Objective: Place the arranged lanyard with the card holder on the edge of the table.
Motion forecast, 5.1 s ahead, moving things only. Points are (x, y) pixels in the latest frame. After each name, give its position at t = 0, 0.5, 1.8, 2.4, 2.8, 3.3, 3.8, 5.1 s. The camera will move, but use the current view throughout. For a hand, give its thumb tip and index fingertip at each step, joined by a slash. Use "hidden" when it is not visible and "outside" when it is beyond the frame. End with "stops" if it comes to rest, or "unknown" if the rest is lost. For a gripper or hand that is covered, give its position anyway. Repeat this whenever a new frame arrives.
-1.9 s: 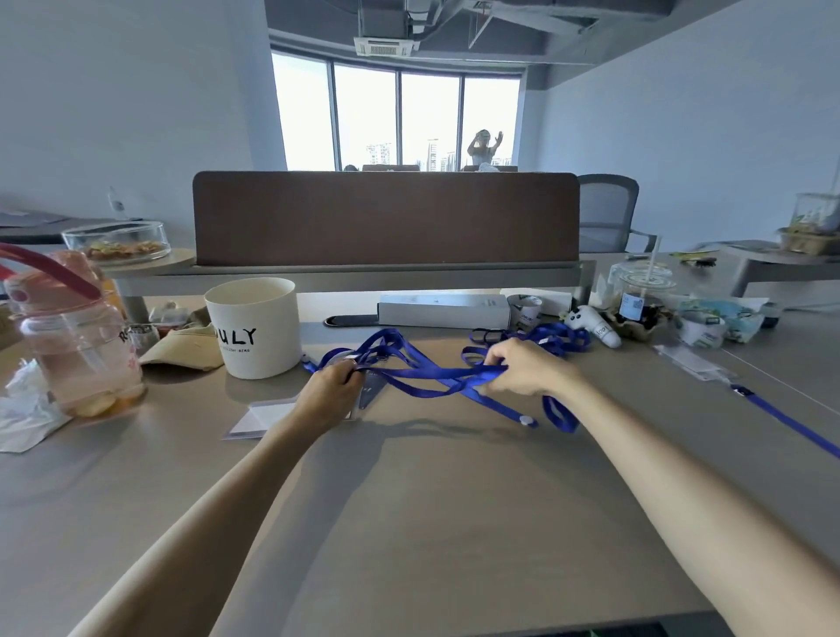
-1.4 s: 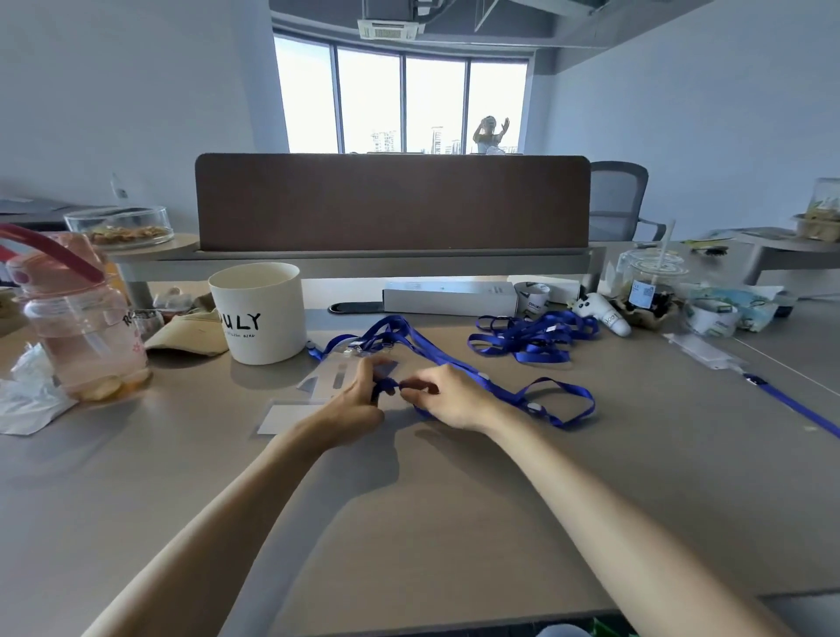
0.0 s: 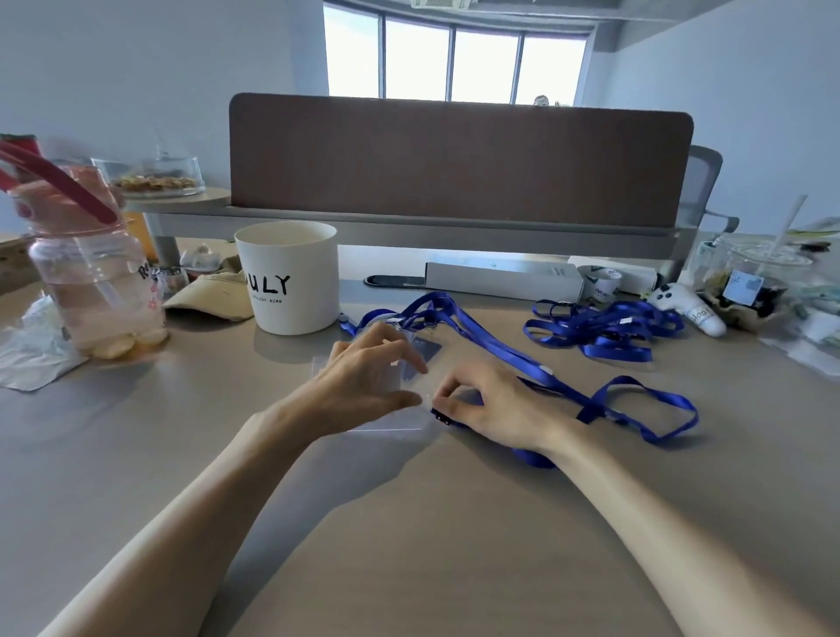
clear card holder with white card: (383, 412) (399, 407) (403, 355) (397, 356) (395, 354) (400, 354) (400, 356) (389, 412)
left hand: (422, 402)/(428, 370) (439, 403)/(430, 386) (437, 373)/(445, 355) (442, 384)/(421, 380) (436, 381)/(417, 388) (433, 385)/(423, 390) (434, 384)/(425, 393) (419, 391)/(420, 364)
right hand: (432, 401)/(437, 406) (440, 391)/(439, 390) (450, 374)/(451, 360) (449, 377)/(474, 366) (447, 385)/(499, 368) (447, 386)/(502, 368) (447, 388)/(506, 377) (471, 352)/(477, 343)

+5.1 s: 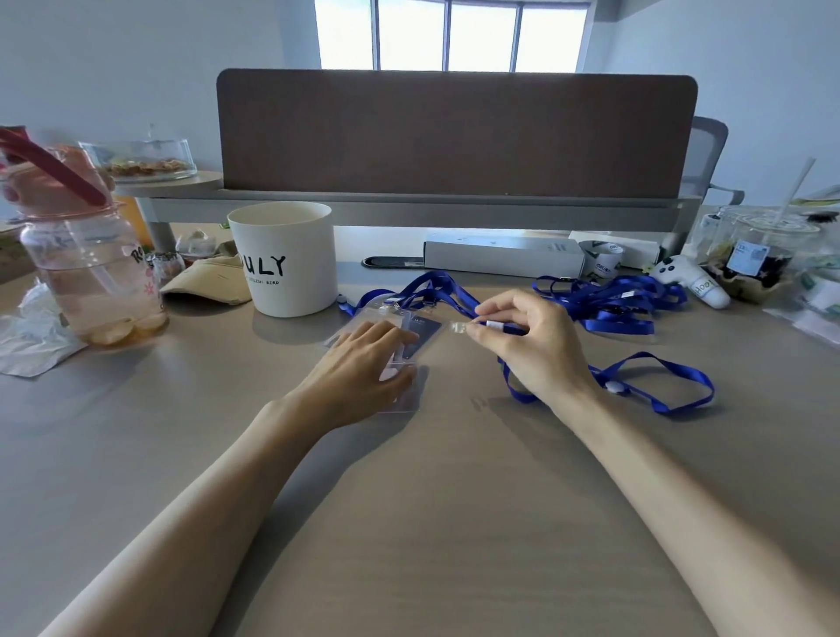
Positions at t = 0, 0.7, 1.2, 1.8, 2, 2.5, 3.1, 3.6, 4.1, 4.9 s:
blue lanyard with clear clip: (604, 378) (647, 372) (509, 343) (447, 294) (388, 268) (259, 199) (289, 202) hidden hidden hidden
clear card holder with white card: (388, 387) (354, 384) (354, 384) (354, 384) (354, 384) (354, 384) (354, 384) (354, 384) (380, 382) (346, 391)
left hand: (418, 366)/(419, 341) (478, 329)/(460, 297) (495, 311)/(502, 326) (431, 228)/(447, 229) (384, 212)/(401, 204) (211, 204)/(214, 205) (262, 179)/(269, 172) (347, 252)/(368, 254) (416, 403)/(401, 355) (400, 380)/(381, 329)
right hand: (470, 326)/(476, 316) (419, 253)/(429, 246) (482, 132)/(483, 135) (459, 330)/(445, 326) (390, 299)/(401, 309) (309, 197)/(306, 206) (290, 187)/(279, 158) (377, 261)/(371, 257) (506, 360)/(500, 363) (447, 298)/(447, 288)

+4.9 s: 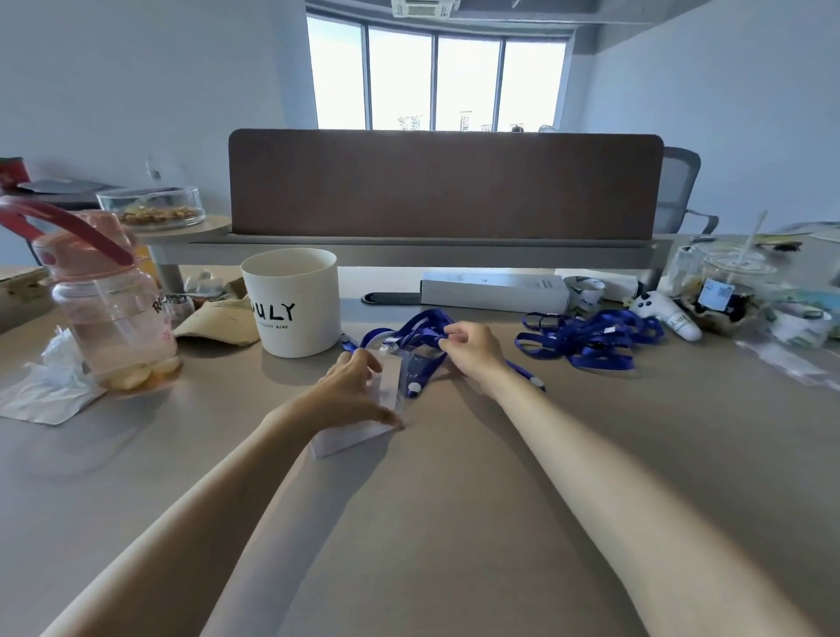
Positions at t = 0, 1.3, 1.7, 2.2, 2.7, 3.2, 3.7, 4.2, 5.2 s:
clear card holder with white card: (354, 431) (548, 419) stops
blue lanyard with white buckle: hidden (687, 317) (664, 333) (590, 303) (542, 304) (569, 323) (584, 355) (597, 399) (749, 327)
tangled blue lanyard: (597, 336) hidden hidden (629, 334) (628, 352) stops
left hand: (405, 420)/(385, 371) (668, 371)/(635, 356) (649, 290)/(658, 311) (587, 253)/(609, 270) (530, 263)/(550, 275) (550, 297)/(552, 314) (530, 370)/(529, 361) (576, 343)/(577, 337) (577, 369)/(560, 369)
right hand: (445, 339)/(445, 328) (741, 277)/(771, 292) (761, 379)/(732, 374) (622, 362)/(609, 364) (590, 319)/(572, 283) (642, 251)/(618, 264) (709, 309)/(702, 303) (598, 351)/(591, 327) outside

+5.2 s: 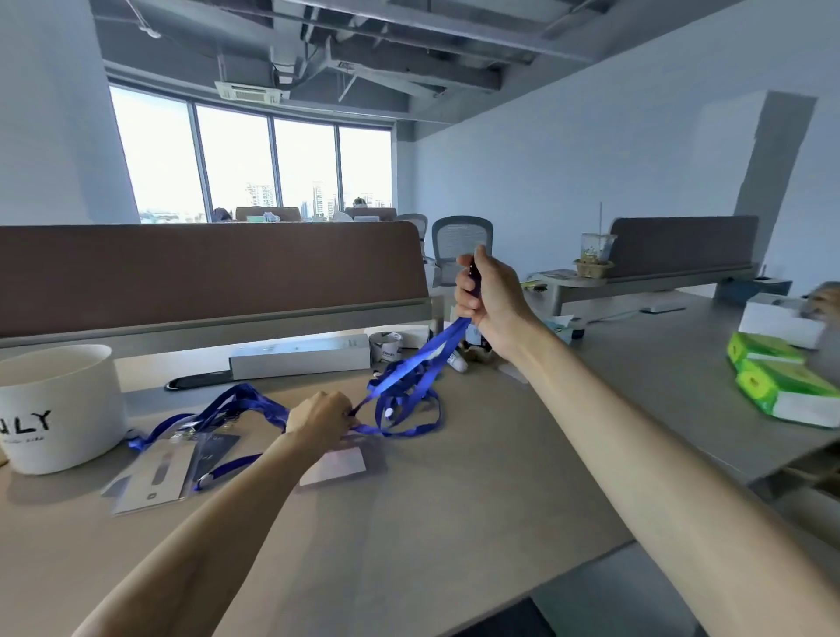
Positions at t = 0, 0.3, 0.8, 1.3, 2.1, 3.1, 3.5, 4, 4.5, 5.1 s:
clear card holder with white card: (335, 465) (335, 465) (313, 474) (170, 485) (133, 551) (162, 572) (160, 569) stops
blue lanyard with white buckle: (427, 364) (474, 372) (451, 463) (350, 490) (367, 492) (364, 497) (360, 497) stops
left hand: (355, 416)/(344, 418) (376, 449)/(360, 422) (337, 431)/(345, 419) (190, 455)/(196, 452) (173, 473)/(179, 466) (192, 495)/(201, 492) (189, 486)/(204, 489) (196, 481)/(202, 488) stops
right hand: (478, 248)/(458, 264) (490, 245)/(465, 253) (391, 337)/(374, 373) (227, 406)/(226, 425) (212, 483)/(194, 485) (203, 480)/(202, 469) (198, 481)/(203, 464) (200, 479)/(202, 462) (191, 483)/(201, 463) (198, 486)/(207, 468)

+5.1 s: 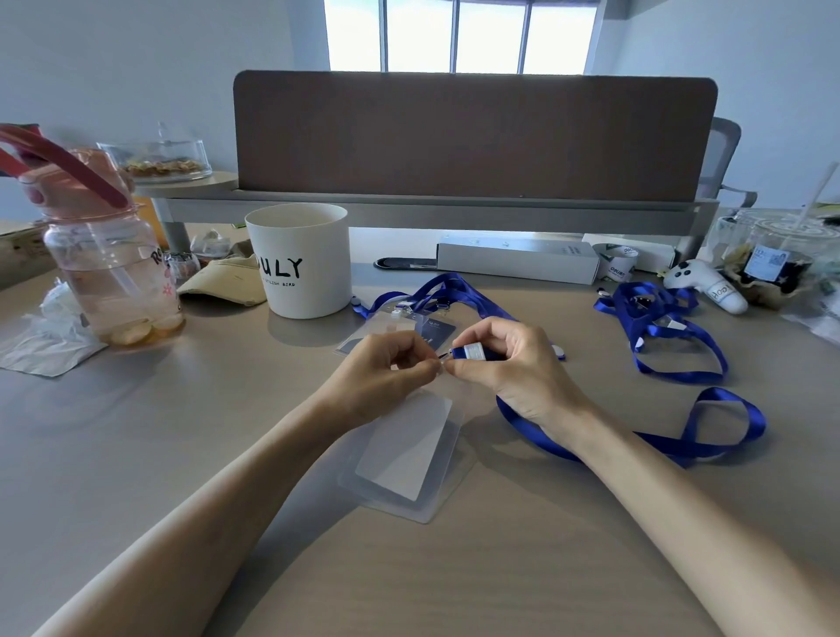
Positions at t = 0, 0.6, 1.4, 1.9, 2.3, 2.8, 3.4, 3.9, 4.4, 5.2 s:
clear card holder with white card: (403, 444) (403, 447) (768, 239) outside outside (796, 339) (796, 332) (801, 341) stops
blue lanyard with white buckle: (652, 444) (681, 453) hidden hidden hidden outside outside outside outside hidden
left hand: (439, 365)/(444, 371) (443, 365)/(445, 375) (801, 236)/outside outside outside (835, 358)/(811, 355) (811, 345)/(801, 346) outside outside outside
right hand: (444, 368)/(453, 351) (446, 364)/(452, 352) outside unknown

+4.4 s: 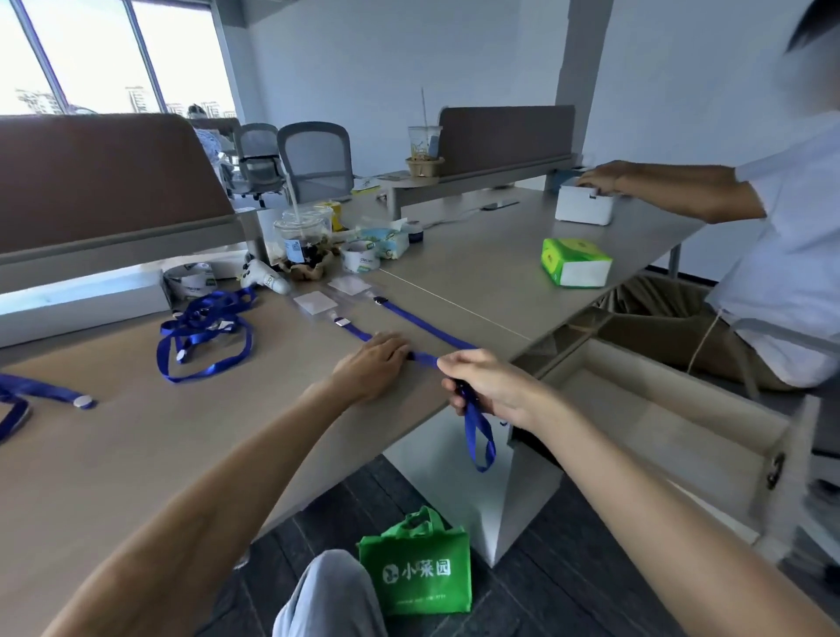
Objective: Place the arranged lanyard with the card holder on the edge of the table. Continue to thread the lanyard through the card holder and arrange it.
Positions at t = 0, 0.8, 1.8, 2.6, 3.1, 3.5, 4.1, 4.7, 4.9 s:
blue lanyard with white buckle: (459, 387) (480, 377) (458, 384) (442, 375) (338, 404) stops
bunch of blue lanyards with white snaps: (16, 390) (16, 390) (16, 390) (16, 390) (16, 390) (16, 390) (16, 390) outside outside
left hand: (401, 347)/(406, 342) (407, 353)/(403, 336) (402, 357)/(403, 339) (389, 349)/(379, 332) (305, 387)/(307, 363) (80, 444)/(85, 414) outside outside outside
right hand: (437, 366)/(435, 373) (546, 386)/(545, 382) (524, 414)/(531, 438) (482, 388)/(495, 423) (371, 368)/(386, 383) (145, 402)/(155, 411) outside outside outside

